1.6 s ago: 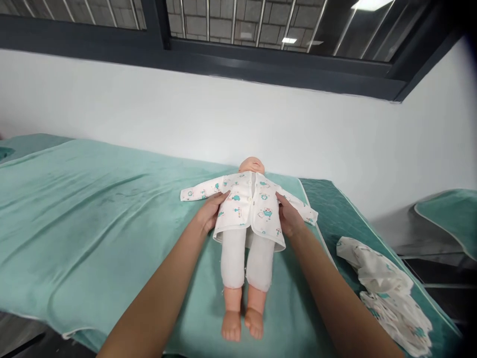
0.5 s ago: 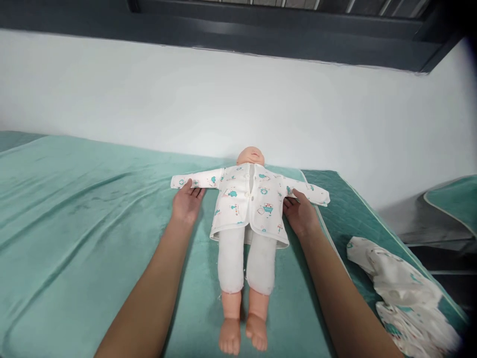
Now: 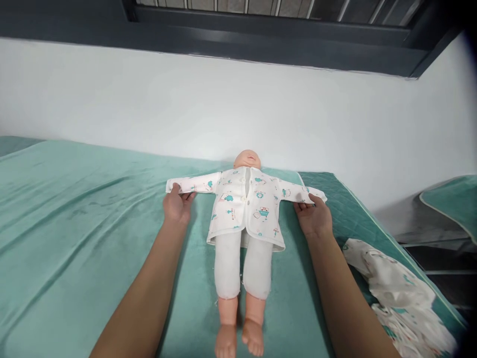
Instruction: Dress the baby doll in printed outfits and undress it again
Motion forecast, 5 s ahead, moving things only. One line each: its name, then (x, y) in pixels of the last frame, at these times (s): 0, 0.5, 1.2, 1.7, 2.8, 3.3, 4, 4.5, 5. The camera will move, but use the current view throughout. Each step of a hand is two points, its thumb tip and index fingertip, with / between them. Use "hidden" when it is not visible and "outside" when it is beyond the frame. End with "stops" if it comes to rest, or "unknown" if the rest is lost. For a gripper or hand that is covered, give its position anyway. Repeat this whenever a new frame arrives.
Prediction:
printed white baby jacket: (247, 203) (249, 203) (245, 200) (246, 197) (268, 204) (271, 205) (273, 200) (285, 209) (284, 211)
left hand: (176, 184)/(180, 183) (168, 189)/(168, 184) (216, 194)/(219, 190) (226, 212)/(228, 208) (205, 223)/(210, 227) (203, 222)/(206, 228) (190, 232)/(194, 235) (217, 237)/(219, 241) (216, 241)/(218, 245)
right hand: (308, 196)/(309, 191) (323, 201)/(331, 195) (255, 218)/(247, 206) (276, 254)/(266, 233) unknown

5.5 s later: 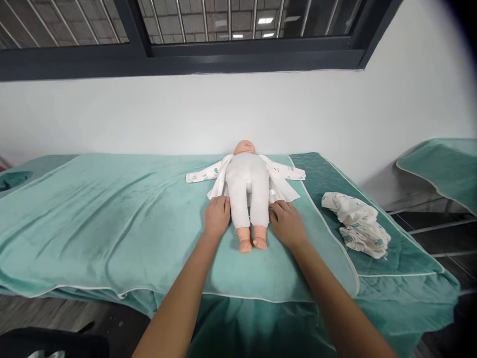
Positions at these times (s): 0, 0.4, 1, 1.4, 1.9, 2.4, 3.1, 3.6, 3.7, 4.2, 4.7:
printed white baby pants: (357, 224) (357, 224) (354, 217) (314, 298) (139, 297) hidden (256, 223) (264, 234) (258, 231) (265, 239) (253, 245)
left hand: (227, 199)/(229, 205) (228, 198)/(230, 202) (236, 254)/(240, 241) (249, 311)/(252, 265) unknown
right hand: (273, 210)/(268, 209) (282, 219)/(276, 210) (356, 243)/(357, 242) (308, 242)/(320, 248) unknown

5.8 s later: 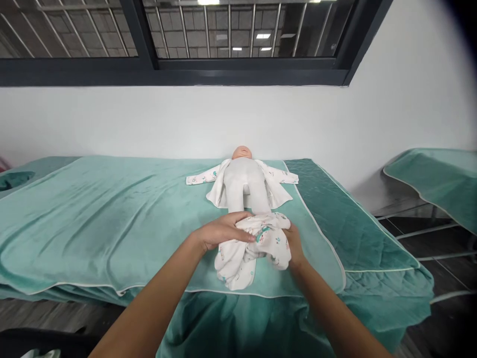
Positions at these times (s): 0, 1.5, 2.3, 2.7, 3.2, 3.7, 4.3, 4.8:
printed white baby pants: (252, 246) (250, 213) (238, 209) (240, 206) (243, 208) (244, 211) (253, 211) (257, 225)
left hand: (257, 239)/(258, 227) (252, 192)/(253, 189) (232, 191)/(233, 193) (237, 198)/(236, 192) (237, 203)/(236, 188) (235, 197)/(232, 194) (242, 193)/(241, 194) (249, 218)/(249, 224)
right hand: (272, 226)/(269, 220) (271, 206)/(270, 205) (238, 198)/(243, 196) (240, 180)/(244, 185) (238, 186)/(235, 189) (240, 204)/(233, 202) (244, 196)/(238, 195) (248, 213)/(251, 213)

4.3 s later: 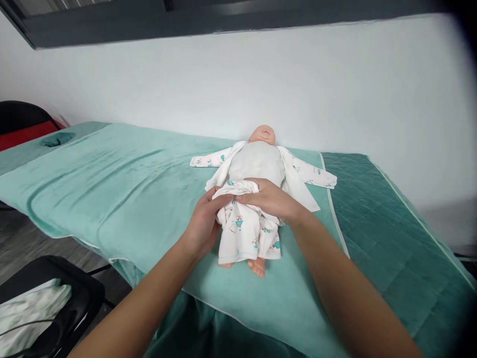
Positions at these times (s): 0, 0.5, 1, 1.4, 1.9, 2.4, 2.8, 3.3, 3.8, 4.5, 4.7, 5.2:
printed white baby pants: (246, 223) (248, 243) (243, 250) (246, 253) (244, 248) (236, 235) (239, 234) (242, 223) (240, 222) (239, 225) (241, 223) (242, 216)
left hand: (235, 195)/(236, 194) (233, 236)/(235, 241) (223, 254)/(221, 260) (229, 280)/(232, 251) (217, 237)/(212, 231) (216, 213)/(208, 206) (216, 225)/(213, 236) (211, 208)/(209, 211) (208, 187)/(209, 185) (221, 192)/(224, 199) (228, 202)/(229, 202) (228, 174)/(224, 178)
right hand: (237, 199)/(233, 194) (242, 221)/(247, 221) (247, 228)/(254, 231) (243, 225)/(254, 225) (240, 233)/(246, 229) (238, 217)/(245, 219) (238, 211)/(243, 216) (245, 198)/(253, 202) (244, 191)/(244, 199) (243, 202)/(239, 204) (246, 192)/(239, 193) (261, 182)/(255, 184)

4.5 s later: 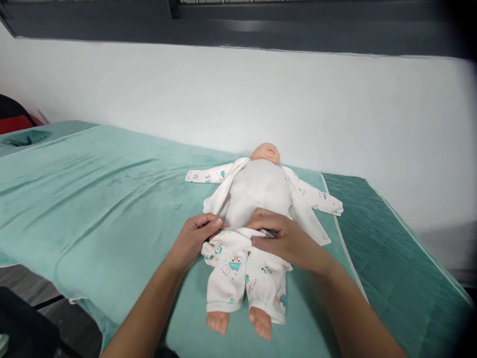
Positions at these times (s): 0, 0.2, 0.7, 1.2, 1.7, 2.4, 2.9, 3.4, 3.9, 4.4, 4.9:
baby doll: (256, 207) (256, 207) (256, 207) (256, 207) (256, 207) (256, 207) (256, 207) (256, 207) (256, 207) (258, 217) (258, 216)
printed white baby pants: (246, 268) (248, 265) (248, 254) (246, 245) (248, 240) (249, 240) (249, 241) (254, 240) (254, 244) (255, 240) (254, 240)
left hand: (224, 221)/(225, 228) (232, 235)/(232, 233) (232, 199)/(227, 202) (231, 188)/(226, 190) (232, 189)/(225, 193) (234, 189)/(229, 193) (235, 195)/(231, 193) (236, 193)/(233, 190) (237, 196)/(240, 190) (240, 196)/(245, 187) (242, 192)/(247, 186)
right hand: (252, 239)/(247, 242) (255, 224)/(246, 226) (272, 212)/(264, 213) (276, 213)/(279, 221) (284, 190)/(286, 195) (297, 198)/(297, 196) (286, 213)/(284, 211) (288, 213)/(290, 220) (285, 207)/(283, 207) (279, 203)/(276, 191) (283, 209)/(277, 189)

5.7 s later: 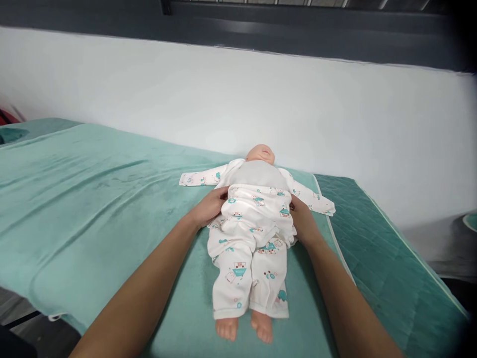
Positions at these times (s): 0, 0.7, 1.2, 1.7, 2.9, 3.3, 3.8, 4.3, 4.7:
printed white baby pants: (252, 246) (251, 243) (252, 242) (253, 247) (251, 247) (252, 240) (250, 236) stops
left hand: (234, 207)/(244, 194) (240, 202)/(245, 191) (238, 199)/(243, 189) (235, 199)/(238, 190) (247, 175)/(240, 178) (245, 170)/(237, 174) (235, 183)/(239, 182) (240, 171)/(236, 173) (240, 171)/(239, 173)
right hand: (280, 208)/(276, 203) (276, 210)/(273, 198) (278, 205)/(274, 196) (282, 205)/(282, 197) (271, 185)/(276, 189) (269, 174)/(272, 181) (273, 181)/(277, 187) (277, 176)/(277, 183) (275, 174)/(278, 180)

